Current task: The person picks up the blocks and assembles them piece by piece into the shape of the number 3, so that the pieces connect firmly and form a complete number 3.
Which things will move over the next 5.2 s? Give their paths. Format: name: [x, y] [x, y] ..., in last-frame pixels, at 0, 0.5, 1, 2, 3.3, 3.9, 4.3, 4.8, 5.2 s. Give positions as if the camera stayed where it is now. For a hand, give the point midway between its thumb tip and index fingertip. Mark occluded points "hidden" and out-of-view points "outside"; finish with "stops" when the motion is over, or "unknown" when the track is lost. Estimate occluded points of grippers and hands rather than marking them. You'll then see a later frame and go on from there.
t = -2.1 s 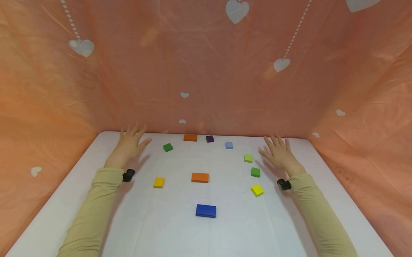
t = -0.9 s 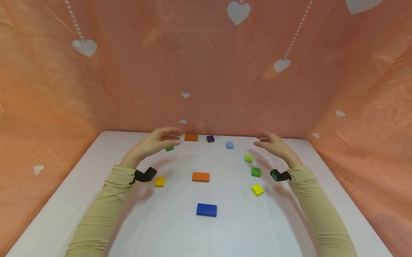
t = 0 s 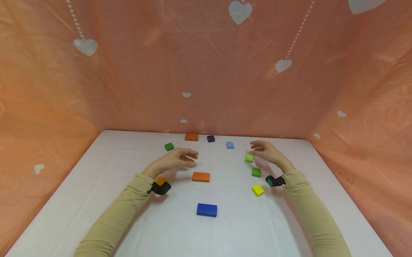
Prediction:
orange rectangular block: [202, 177] [202, 177] [202, 177] [202, 177] [196, 156] [198, 159] stops
lime green square block: [249, 158] [249, 158] [249, 158] [249, 158] [227, 153] [214, 159] [213, 159] stops
left hand: [194, 160] [198, 169] [198, 175] [198, 178] [193, 158] [195, 159] stops
right hand: [248, 148] [246, 154] [245, 157] [246, 159] [223, 154] [211, 159] [210, 159] stops

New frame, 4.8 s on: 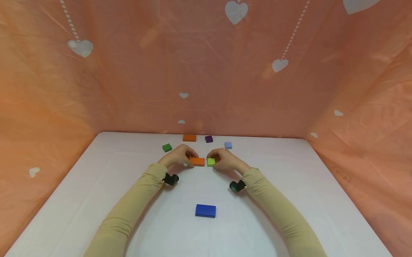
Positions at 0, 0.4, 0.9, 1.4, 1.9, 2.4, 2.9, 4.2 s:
right hand: [208, 163] [206, 163] [205, 164] [204, 164] [204, 164] [209, 158] [218, 151] [255, 155]

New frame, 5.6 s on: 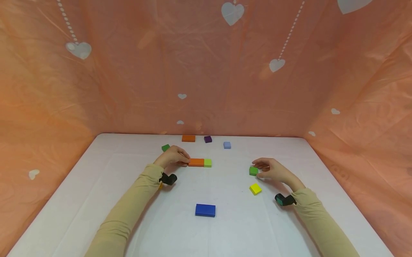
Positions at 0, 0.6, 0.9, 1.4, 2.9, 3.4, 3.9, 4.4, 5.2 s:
green square block: [254, 171] [254, 171] [252, 167] [243, 160] [214, 154] [213, 156] stops
right hand: [252, 170] [251, 172] [250, 168] [241, 161] [212, 155] [210, 157] [210, 158] [210, 157] [224, 144]

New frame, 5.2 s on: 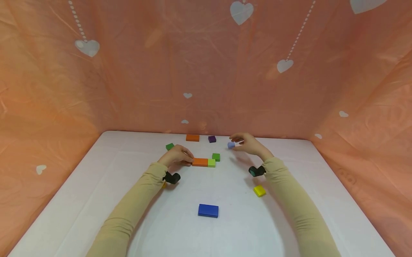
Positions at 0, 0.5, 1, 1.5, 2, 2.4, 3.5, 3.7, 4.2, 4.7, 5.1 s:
light blue square block: [231, 145] [231, 145] [231, 145] [231, 145] [232, 147] [236, 146] [233, 156] [231, 160] [223, 169] [218, 172] [218, 172]
right hand: [228, 144] [233, 146] [231, 147] [230, 147] [230, 147] [234, 146] [230, 157] [228, 160] [219, 168] [215, 172] [215, 172]

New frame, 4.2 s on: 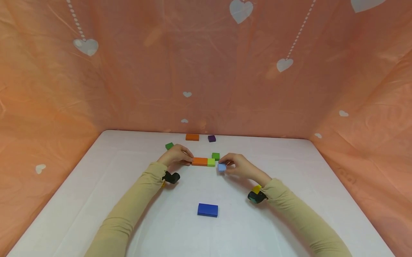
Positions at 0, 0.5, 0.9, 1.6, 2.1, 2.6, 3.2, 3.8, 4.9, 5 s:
right hand: [219, 167] [215, 170] [214, 171] [215, 170] [214, 170] [215, 168] [231, 163] [250, 176] [255, 191] [255, 191]

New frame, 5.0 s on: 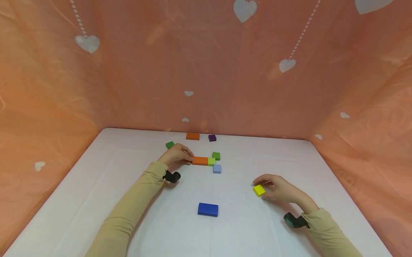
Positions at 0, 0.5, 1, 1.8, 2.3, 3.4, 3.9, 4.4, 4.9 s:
yellow square block: [259, 190] [258, 190] [255, 186] [234, 177] [222, 178] [217, 179] stops
right hand: [255, 191] [255, 192] [252, 188] [229, 179] [217, 180] [213, 180] stops

